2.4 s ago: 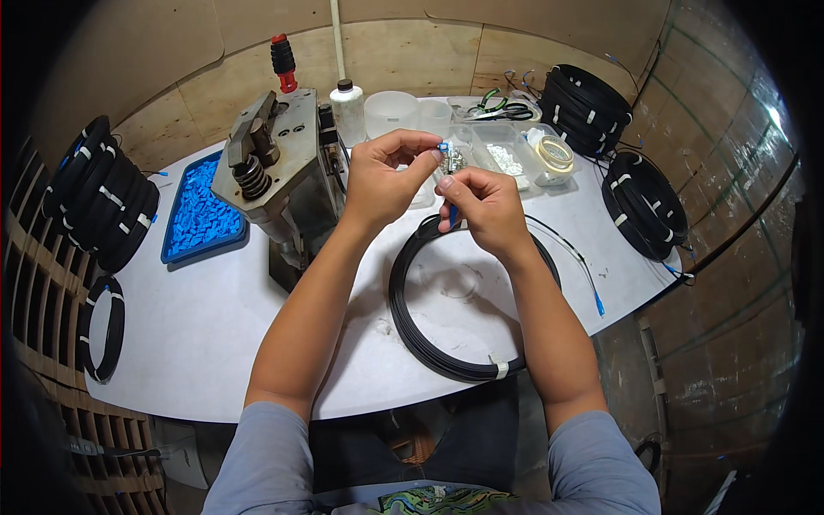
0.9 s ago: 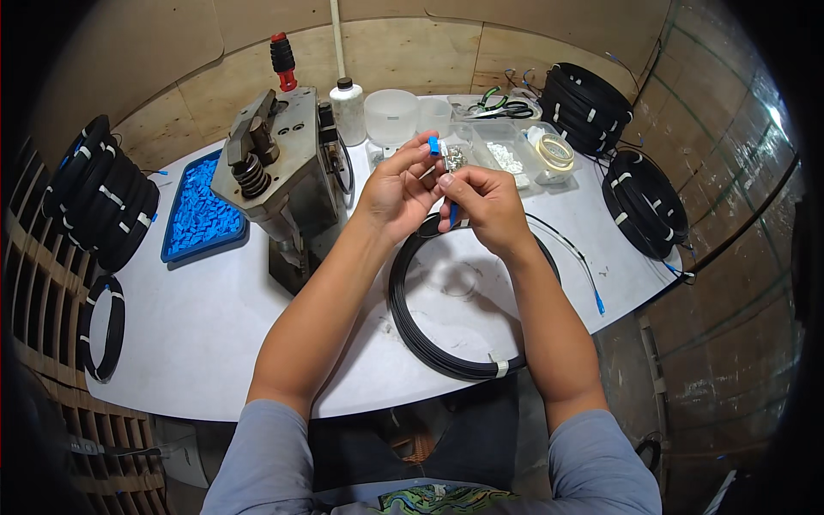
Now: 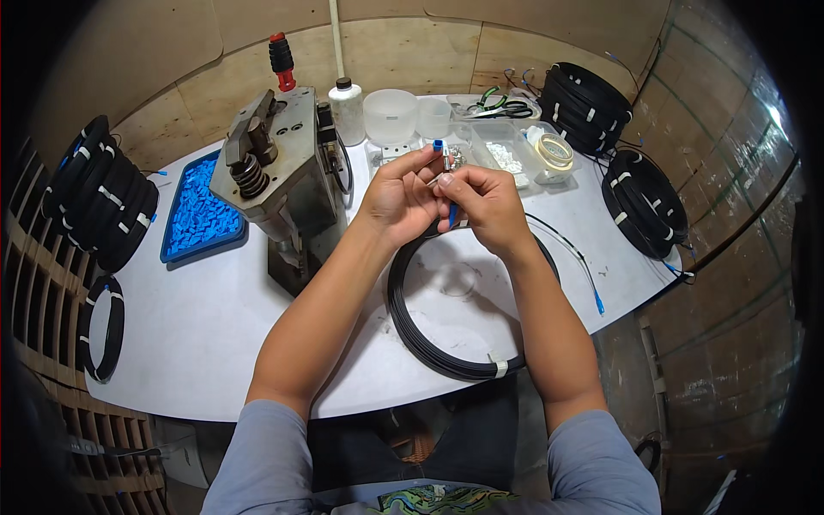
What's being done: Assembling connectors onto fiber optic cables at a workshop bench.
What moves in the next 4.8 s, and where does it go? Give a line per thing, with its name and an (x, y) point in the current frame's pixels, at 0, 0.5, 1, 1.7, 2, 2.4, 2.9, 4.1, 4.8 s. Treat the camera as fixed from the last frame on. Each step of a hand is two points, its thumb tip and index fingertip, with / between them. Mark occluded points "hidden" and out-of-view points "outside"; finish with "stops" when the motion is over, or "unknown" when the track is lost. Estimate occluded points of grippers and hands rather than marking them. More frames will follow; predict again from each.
left hand: (425, 146)/(439, 152) (422, 146)/(438, 153) (420, 146)/(435, 153) (424, 145)/(426, 149) (424, 146)/(429, 150) (418, 141)/(426, 146) (420, 141)/(425, 142) (421, 145)/(429, 149) (421, 148)/(422, 152)

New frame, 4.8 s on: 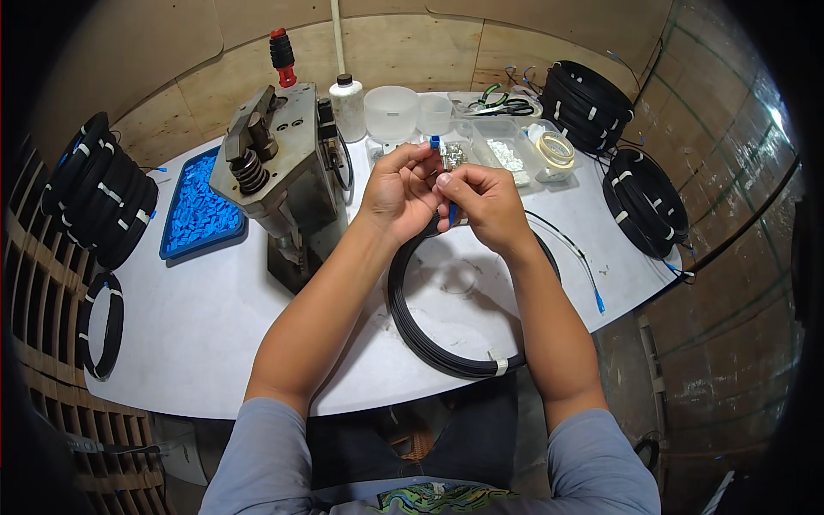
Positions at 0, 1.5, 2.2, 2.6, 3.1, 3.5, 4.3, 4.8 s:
blue fiber connector housing: (435, 143) (424, 136) (432, 138) (442, 149) (421, 127) (426, 131) (434, 141) (435, 144)
blue tapered connector boot: (452, 214) (451, 215) (452, 215) (452, 212) (418, 192) (427, 186) (436, 169) (438, 173)
left hand: (422, 145)/(423, 149) (411, 135)/(416, 129) (414, 133)/(421, 122) (428, 149)/(436, 135) (416, 136)/(416, 118) (419, 137)/(420, 120) (421, 142)/(428, 129) (425, 144)/(429, 134)
right hand: (443, 178)/(439, 197) (440, 181)/(436, 196) (437, 184)/(437, 199) (442, 177)/(439, 193) (434, 191)/(423, 187) (421, 197)/(416, 198) (439, 177)/(445, 162) (441, 181)/(452, 166)

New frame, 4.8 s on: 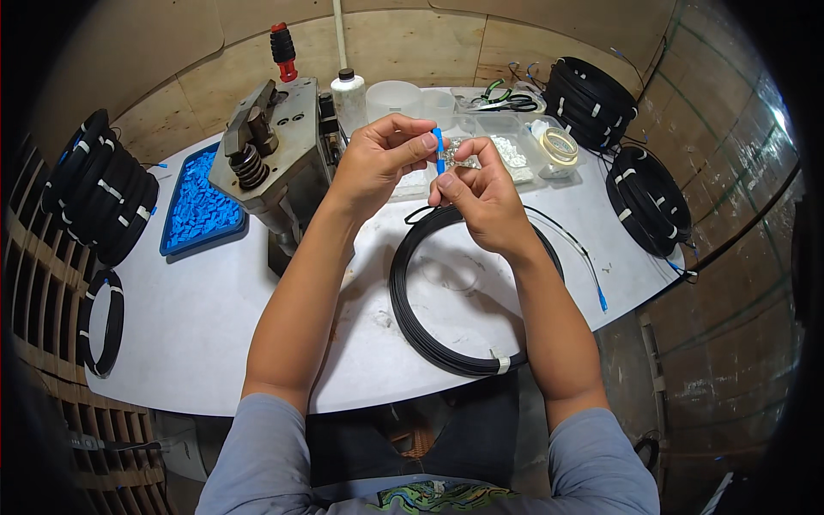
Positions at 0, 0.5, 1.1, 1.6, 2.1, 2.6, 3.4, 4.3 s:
blue tapered connector boot: (440, 167) (444, 162) (442, 157) (445, 158) (438, 159) (439, 157) (446, 159) (430, 154)
left hand: (428, 138)/(432, 128) (431, 143)/(435, 134) (425, 138)/(432, 127) (428, 138)/(447, 141) (422, 136)/(441, 139) (423, 131)/(446, 143) (433, 139)/(456, 151) (417, 124)/(437, 131)
right hand: (444, 176)/(455, 161) (447, 172)/(462, 159) (445, 167)/(432, 179) (444, 170)/(436, 183) (438, 172)/(422, 184) (437, 171)/(423, 181) (443, 169)/(431, 183) (420, 186)/(416, 192)

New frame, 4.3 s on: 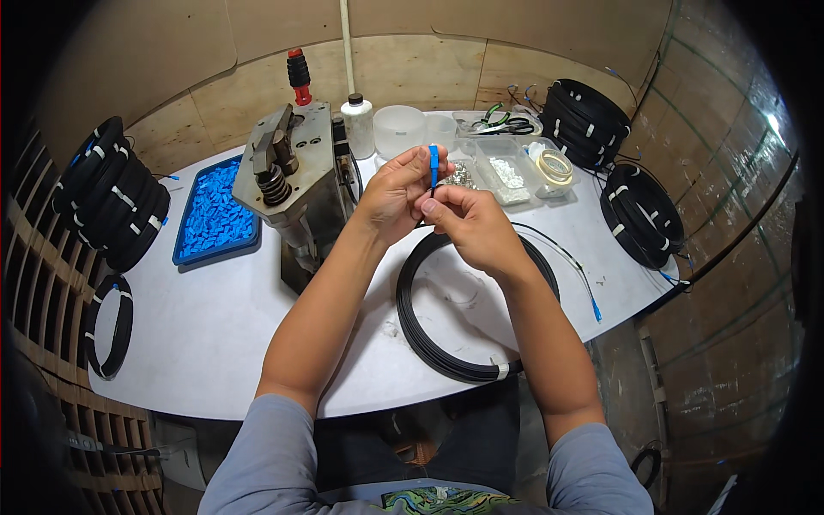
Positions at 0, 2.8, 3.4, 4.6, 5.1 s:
left hand: (423, 151)/(441, 156) (422, 161)/(441, 165) (425, 166)/(436, 161) (426, 169)/(431, 162) (426, 174)/(430, 165)

